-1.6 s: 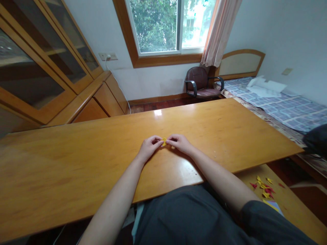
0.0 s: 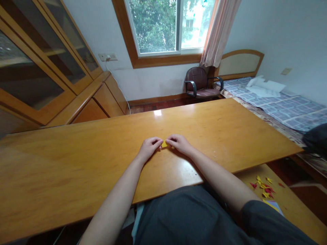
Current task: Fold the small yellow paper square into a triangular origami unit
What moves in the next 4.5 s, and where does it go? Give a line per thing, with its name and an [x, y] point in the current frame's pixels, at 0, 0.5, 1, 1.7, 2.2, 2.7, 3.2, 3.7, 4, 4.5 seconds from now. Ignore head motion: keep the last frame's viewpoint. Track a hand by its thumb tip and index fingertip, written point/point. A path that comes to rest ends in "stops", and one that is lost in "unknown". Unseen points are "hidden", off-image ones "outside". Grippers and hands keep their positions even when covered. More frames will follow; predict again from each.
right hand: [167, 141]/[167, 145] [166, 142]/[167, 145] [167, 141]/[167, 144] [166, 142]/[166, 143] [168, 140]/[165, 136] [166, 142]/[167, 143] [167, 142]/[167, 145] [164, 146]/[166, 147] [166, 144]/[167, 148] [165, 146]/[168, 151]

